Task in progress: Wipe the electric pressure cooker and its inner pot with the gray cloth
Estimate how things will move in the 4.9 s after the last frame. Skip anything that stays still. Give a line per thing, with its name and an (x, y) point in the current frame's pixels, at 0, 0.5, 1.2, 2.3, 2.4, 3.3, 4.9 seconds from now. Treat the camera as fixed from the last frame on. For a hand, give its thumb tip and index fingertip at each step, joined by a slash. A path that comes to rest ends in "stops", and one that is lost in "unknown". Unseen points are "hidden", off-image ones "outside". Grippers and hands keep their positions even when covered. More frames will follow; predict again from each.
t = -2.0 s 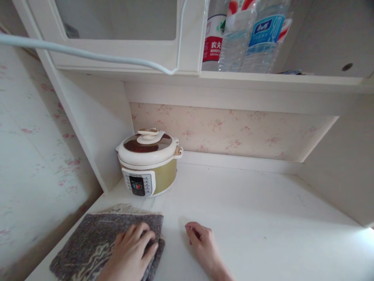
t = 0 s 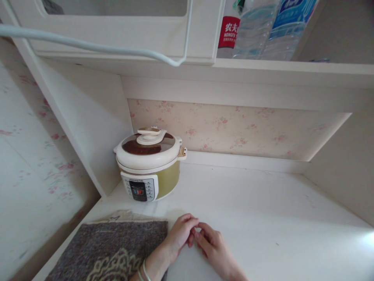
right hand: (195, 231)/(191, 232) (194, 232)/(193, 245) (192, 236)/(192, 249) (194, 233)/(192, 249) (194, 234)/(193, 249) (193, 233)/(192, 248) (198, 230)/(197, 246)

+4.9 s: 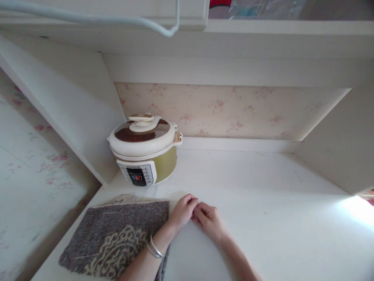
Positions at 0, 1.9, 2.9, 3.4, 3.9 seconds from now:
electric pressure cooker body: (146, 162) (176, 165) (192, 166) (191, 161) (195, 165)
white and brown cooker lid: (142, 133) (175, 135) (192, 137) (191, 130) (194, 134)
left hand: (199, 199)/(198, 205) (144, 133)/(155, 131) (159, 140)/(168, 137) stops
right hand: (194, 206)/(194, 219) (185, 213)/(187, 223) (189, 214)/(189, 223) (186, 211)/(188, 219) (187, 208)/(188, 218)

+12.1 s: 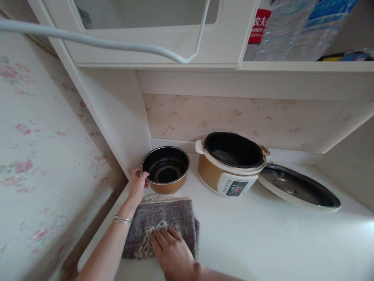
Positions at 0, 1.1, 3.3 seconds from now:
gray patterned cloth: (161, 227) (208, 149) (168, 179)
right hand: (155, 253)/(150, 235) (200, 155)/(196, 149) (162, 166)/(165, 168)

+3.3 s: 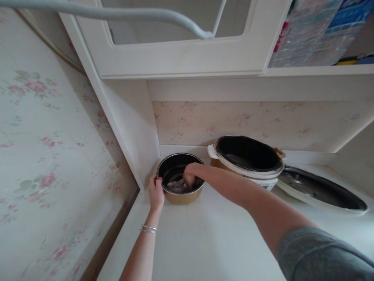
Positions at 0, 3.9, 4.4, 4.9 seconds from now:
gray patterned cloth: (179, 186) (265, 219) (213, 216) (206, 208)
gold inner pot with black interior: (181, 178) (187, 181) (188, 181) (192, 179)
left hand: (159, 179)/(159, 174) (162, 175)/(163, 170) (164, 187)/(166, 179) (181, 197)/(178, 192)
right hand: (176, 173)/(178, 175) (277, 206)/(263, 201) (214, 198)/(211, 190) (210, 200)/(210, 190)

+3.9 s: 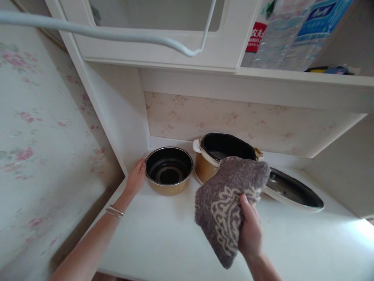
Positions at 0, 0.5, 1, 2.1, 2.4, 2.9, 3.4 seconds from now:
gray patterned cloth: (227, 205) (188, 202) (184, 196) stops
left hand: (145, 163)/(148, 159) (145, 173)/(148, 167) (159, 183)/(158, 179) (153, 183)/(156, 172) (157, 184)/(158, 178) (150, 182)/(155, 173) (156, 188)/(160, 179)
right hand: (237, 194)/(229, 190) (191, 187)/(191, 181) (187, 189)/(190, 181) (189, 189)/(189, 181) stops

